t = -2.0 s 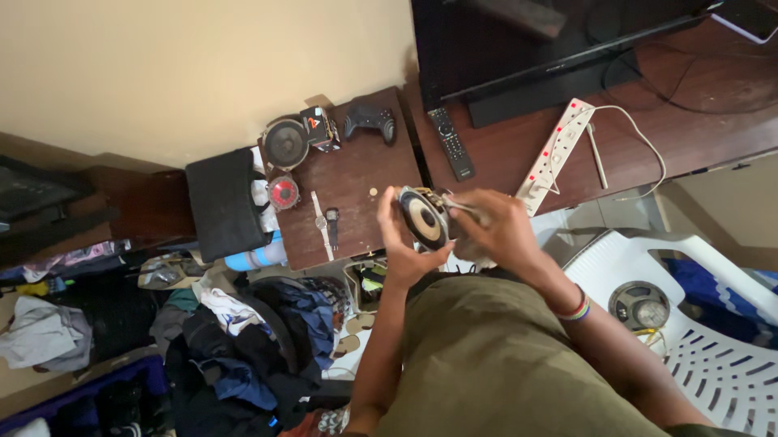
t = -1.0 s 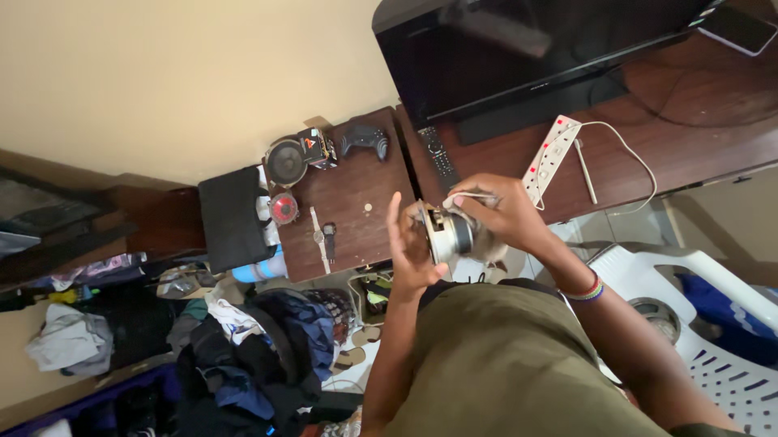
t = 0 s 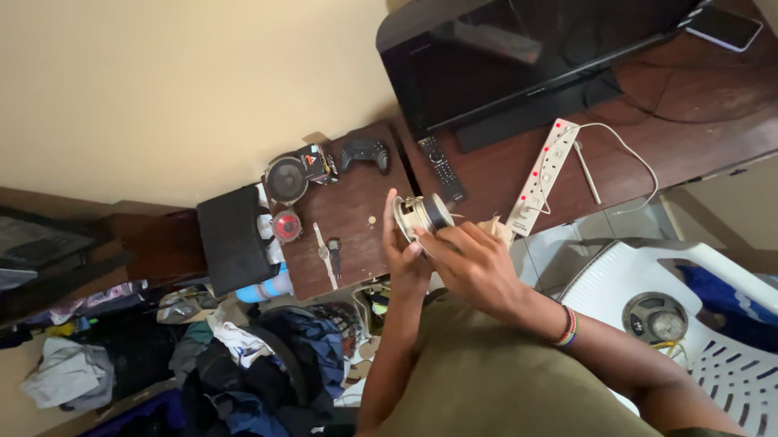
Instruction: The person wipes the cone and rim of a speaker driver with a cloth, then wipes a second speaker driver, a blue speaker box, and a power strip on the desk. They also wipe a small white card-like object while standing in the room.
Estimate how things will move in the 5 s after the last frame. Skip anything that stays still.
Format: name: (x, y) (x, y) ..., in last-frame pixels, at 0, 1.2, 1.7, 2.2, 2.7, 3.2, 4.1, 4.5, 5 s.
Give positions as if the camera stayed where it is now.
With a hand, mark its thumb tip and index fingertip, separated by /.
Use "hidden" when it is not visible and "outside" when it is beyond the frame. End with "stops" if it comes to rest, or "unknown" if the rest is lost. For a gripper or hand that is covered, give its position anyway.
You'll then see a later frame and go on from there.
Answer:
small speaker driver with cream cone: (422, 216) (413, 256) (416, 264) (411, 288) (411, 296) (351, 223) (359, 164) (353, 154) (355, 152)
beige cloth: (495, 233) (476, 250) (489, 252) (486, 274) (493, 267) (547, 256) (534, 238) (535, 237) (521, 244)
left hand: (421, 245)/(396, 191) (401, 261)/(395, 220) (390, 251)/(413, 222) (382, 267)/(424, 228) (439, 285)/(407, 235) (385, 232)/(359, 197) (374, 199)/(368, 166) (371, 182)/(354, 154) (381, 180)/(356, 155)
right hand: (440, 254)/(419, 231) (434, 277)/(417, 269) (453, 276)/(434, 276) (489, 252)/(482, 237) (479, 245)/(473, 230) (546, 223)/(546, 207) (546, 212)/(549, 200) (543, 211)/(545, 196) (526, 218)/(528, 204)

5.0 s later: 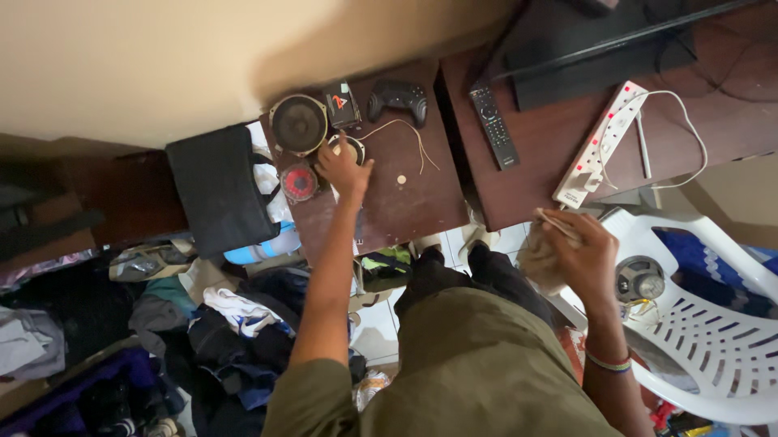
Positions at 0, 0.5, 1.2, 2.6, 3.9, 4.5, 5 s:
small speaker driver with cream cone: (348, 153) (390, 242) (390, 242) (390, 242) (341, 125) (512, 258) (588, 316)
beige cloth: (541, 256) (510, 255) (516, 259) (468, 244) (475, 224) (457, 211) (481, 216)
left hand: (373, 162)/(343, 133) (499, 268)/(495, 251) (484, 272)/(480, 250) (453, 213)/(459, 220) (351, 153)/(314, 123) (479, 247)/(426, 186) (494, 256)/(454, 213)
right hand: (548, 227)/(551, 210) (532, 234)/(543, 210) (557, 240)/(555, 226) (471, 255)/(483, 214) (482, 211)/(474, 202) (452, 215)/(449, 191) (478, 221)/(483, 206)

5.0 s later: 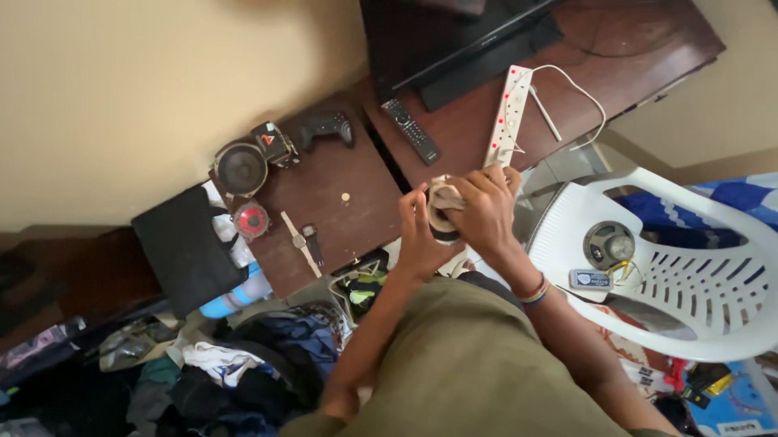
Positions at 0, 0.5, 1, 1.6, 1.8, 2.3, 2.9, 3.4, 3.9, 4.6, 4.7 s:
small speaker driver with cream cone: (442, 218) (463, 211) (482, 200) (364, 128) (359, 137) (373, 107) (325, 121) (343, 123) (376, 139) hidden hidden
beige cloth: (447, 197) (482, 205) (501, 221) (604, 224) (592, 223) (571, 209) (559, 205) (569, 224) (585, 292) outside outside
left hand: (469, 236)/(417, 194) (469, 233)/(395, 183) (477, 230)/(428, 190) (381, 149)/(328, 120) (374, 154)/(332, 127) (389, 135)/(351, 100) (347, 141)/(303, 114) (364, 132)/(319, 125) (561, 218)/(562, 203) outside outside
right hand: (445, 202)/(447, 187) (485, 215)/(478, 198) (501, 230)/(502, 214) (594, 216)/(603, 209) (581, 216)/(590, 212) (563, 205)/(571, 198) (553, 200)/(558, 194) (565, 218)/(569, 212) (622, 274)/(607, 261) outside outside

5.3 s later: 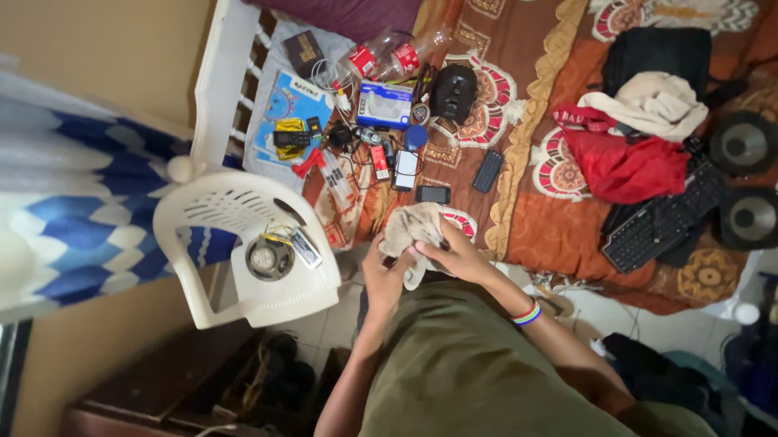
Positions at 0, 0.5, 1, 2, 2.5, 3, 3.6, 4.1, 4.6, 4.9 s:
beige cloth: (413, 235) (426, 206) (440, 178) (460, 191) (456, 146) (454, 167) (448, 172) (450, 170) (475, 155) (474, 111)
blue and white controller box: (384, 104) (384, 104) (384, 104) (384, 104) (384, 104) (384, 104) (384, 104) (376, 91) (389, 113) (418, 169)
left hand: (414, 250)/(402, 232) (408, 191)/(398, 182) (422, 187)/(420, 176) (419, 144)/(418, 136) (409, 96)/(398, 70) (371, 39)/(356, 7) (405, 71)/(402, 43) (397, 81)/(407, 44) (395, 60)/(369, 37) (405, 122)/(411, 108)
right hand: (419, 246)/(418, 224) (440, 200)/(442, 188) (449, 191)/(455, 167) (480, 172)/(478, 169) (459, 134)/(457, 138) (463, 154)/(458, 162) (454, 161)/(452, 167) (459, 155)/(455, 164) (480, 143)/(485, 137) (471, 109)/(472, 95)

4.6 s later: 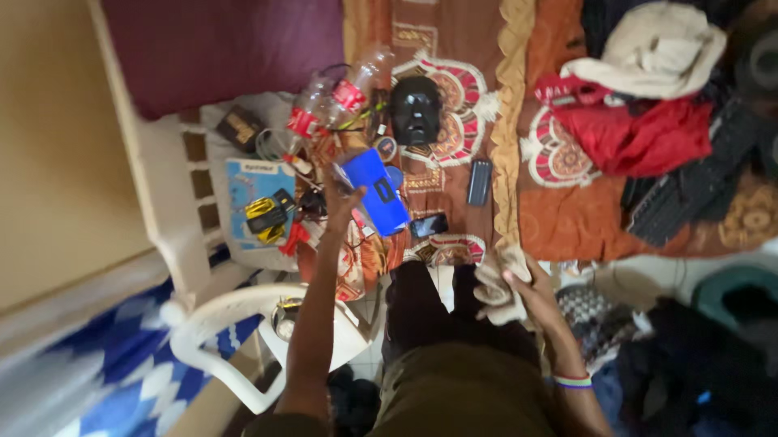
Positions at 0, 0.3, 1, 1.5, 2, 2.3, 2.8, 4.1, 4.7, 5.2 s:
beige cloth: (502, 285) (494, 276) outside outside outside outside outside outside outside outside
blue and white controller box: (373, 192) (434, 283) outside outside outside outside outside outside outside outside
left hand: (364, 189)/(323, 160) (409, 311)/(407, 264) outside outside outside outside outside outside outside outside
right hand: (505, 272)/(506, 250) (490, 281)/(484, 252) outside outside outside outside outside outside outside outside

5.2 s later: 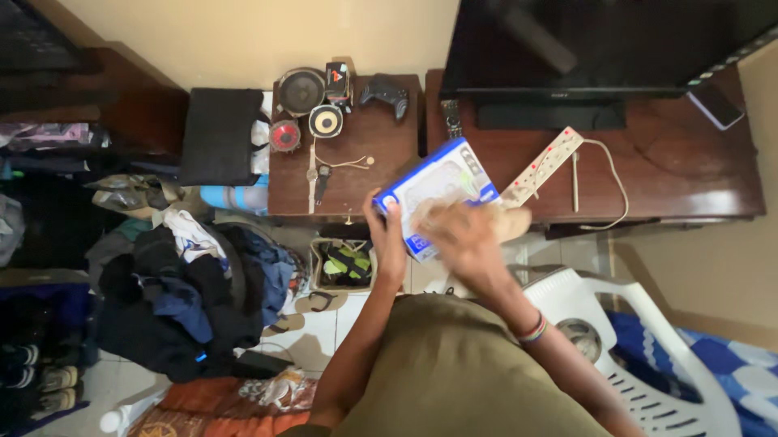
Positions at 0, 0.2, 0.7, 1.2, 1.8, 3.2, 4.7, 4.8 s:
beige cloth: (501, 222) (420, 257) (503, 224) (472, 270) (475, 252) (466, 257) (465, 249) (465, 251)
blue and white controller box: (438, 195) (428, 193) (429, 257) (382, 201) (333, 192) (359, 161) stops
black game controller: (384, 93) (384, 93) (384, 93) (384, 93) (384, 93) (342, 65) (328, 101) (326, 106)
left hand: (391, 205)/(379, 191) (369, 200)/(373, 187) (370, 220)/(391, 199) (320, 221)/(346, 197) (345, 215)/(320, 225) (335, 88)/(346, 47) (360, 114)/(334, 93) (368, 134)/(341, 108)
right hand: (444, 245)/(423, 226) (437, 277)/(413, 260) (514, 220)/(506, 207) (489, 277)/(472, 265) (476, 245)/(476, 231) (471, 247)/(473, 243) (469, 235)/(471, 228) (469, 236)/(471, 229)

